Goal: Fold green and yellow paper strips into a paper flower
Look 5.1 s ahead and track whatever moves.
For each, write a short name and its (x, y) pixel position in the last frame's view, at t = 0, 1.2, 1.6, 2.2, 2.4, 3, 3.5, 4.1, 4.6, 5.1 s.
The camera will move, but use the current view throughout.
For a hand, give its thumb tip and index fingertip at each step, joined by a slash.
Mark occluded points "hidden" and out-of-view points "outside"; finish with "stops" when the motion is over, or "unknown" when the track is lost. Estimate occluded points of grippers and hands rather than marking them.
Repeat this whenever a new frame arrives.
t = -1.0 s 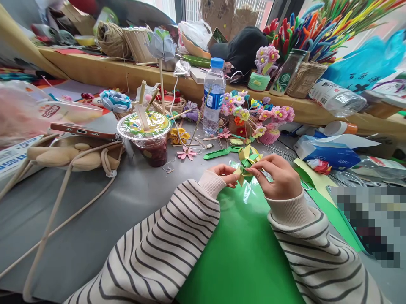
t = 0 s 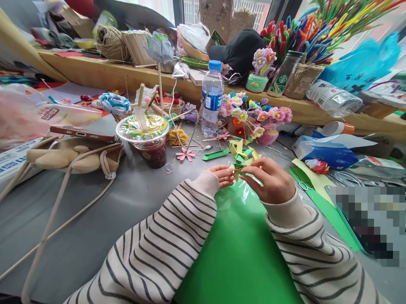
left hand: (232, 170)/(231, 168) (244, 176)/(237, 174) (241, 174)/(238, 176) (240, 175)/(237, 177) (240, 175)/(237, 177) (240, 176)/(237, 177) (241, 176)/(238, 178) (242, 175)/(236, 177) (241, 175)/(238, 176) (243, 174)/(240, 176)
right hand: (244, 176)/(244, 171) (249, 166)/(249, 168) (245, 171)/(246, 171) (247, 167)/(248, 170) (247, 167)/(248, 169) (248, 166)/(249, 167) (248, 165)/(249, 166) (242, 172)/(247, 169) stops

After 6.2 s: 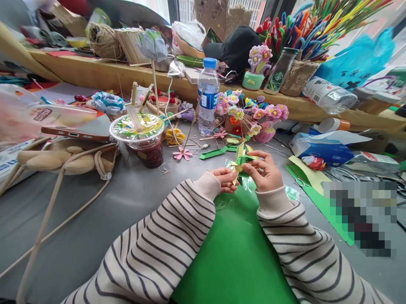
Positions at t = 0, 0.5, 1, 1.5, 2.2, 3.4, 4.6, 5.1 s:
left hand: (240, 174)/(237, 177) (241, 173)/(237, 176) (240, 175)/(239, 177) (237, 172)/(240, 176) (238, 165)/(234, 177) (240, 173)/(237, 177) stops
right hand: (244, 165)/(243, 168) (243, 166)/(243, 168) (242, 174)/(252, 153) (252, 177)/(254, 159) (243, 174)/(243, 167) (243, 167)/(244, 168) (241, 167)/(242, 168) (239, 169)/(242, 170)

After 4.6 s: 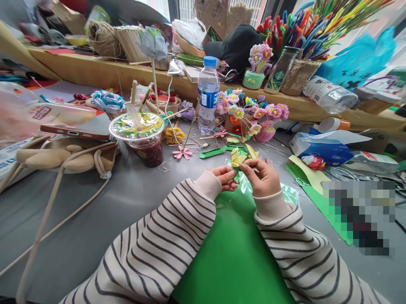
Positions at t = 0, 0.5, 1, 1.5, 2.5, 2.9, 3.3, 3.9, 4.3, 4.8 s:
green and yellow folded paper flower: (238, 161) (237, 161) (242, 158) (239, 161) (234, 163) (234, 165) (231, 158) (234, 158) (234, 159) (231, 157)
left hand: (239, 172)/(235, 174) (239, 173)/(238, 173) (242, 177)/(234, 160) (239, 176)/(235, 163) (241, 174)/(231, 164) stops
right hand: (241, 166)/(242, 168) (239, 168)/(242, 169) (242, 170)/(241, 169) (240, 173)/(238, 171) (241, 169)/(248, 160) (246, 169)/(239, 159) (252, 163)/(249, 155) (257, 156)/(257, 158) (254, 157)/(253, 163) (252, 162)/(250, 165)

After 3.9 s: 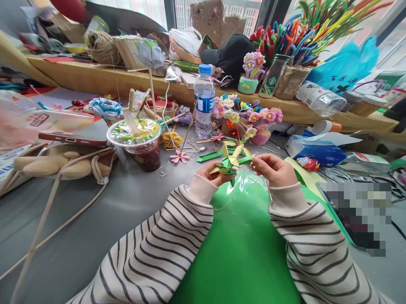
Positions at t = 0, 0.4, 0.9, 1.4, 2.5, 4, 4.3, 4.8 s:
left hand: (235, 177)/(228, 166) (236, 177)/(229, 168) (234, 172)/(227, 167) (228, 166)/(225, 165) unknown
right hand: (252, 159)/(253, 161) (250, 161)/(249, 166) (248, 165)/(246, 168) (234, 175)/(238, 176) (227, 177)/(226, 181) (234, 173)/(229, 169) (231, 175)/(228, 169) (233, 172)/(232, 169)

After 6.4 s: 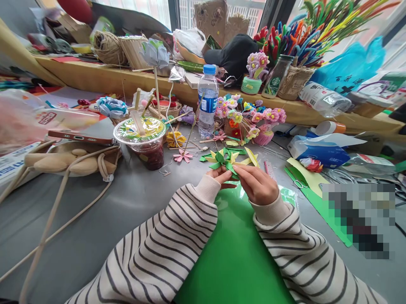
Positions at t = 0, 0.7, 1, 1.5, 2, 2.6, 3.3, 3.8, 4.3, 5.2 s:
green and yellow folded paper flower: (224, 160) (224, 159) (225, 159) (225, 158) (227, 159) (228, 161) (229, 160) (228, 160) (228, 161) (233, 161)
left hand: (237, 171)/(233, 171) (236, 173)/(234, 166) (235, 173)/(235, 165) (232, 169)/(229, 164) (233, 171)/(228, 166) (234, 172)/(231, 166) (237, 171)/(228, 167) stops
right hand: (241, 176)/(233, 169) (239, 182)/(230, 176) (238, 182)/(230, 176) (240, 183)/(232, 177) (242, 178)/(235, 176) (240, 175)/(235, 171) (237, 178)/(232, 170) (239, 175)/(235, 170) stops

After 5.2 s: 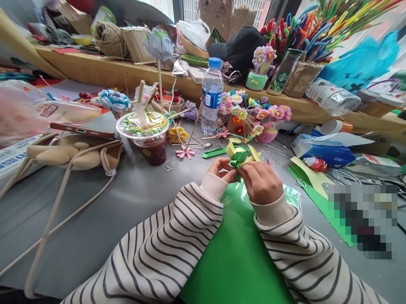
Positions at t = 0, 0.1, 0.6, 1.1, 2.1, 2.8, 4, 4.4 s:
green and yellow folded paper flower: (237, 158) (238, 159) (239, 159) (240, 161) (245, 172) (241, 161) stops
left hand: (242, 171)/(229, 163) (242, 172)/(230, 164) (244, 173)/(231, 166) (242, 171)/(238, 164) (246, 182)/(247, 175) (241, 174)/(242, 166) (245, 177)/(226, 139) (243, 178)/(235, 146)
right hand: (242, 170)/(240, 168) (242, 171)/(240, 171) (240, 171)/(240, 169) (243, 171)/(245, 170) (250, 169)/(252, 169) (248, 173)/(249, 170) (247, 170)/(250, 172) (246, 170)/(248, 169)

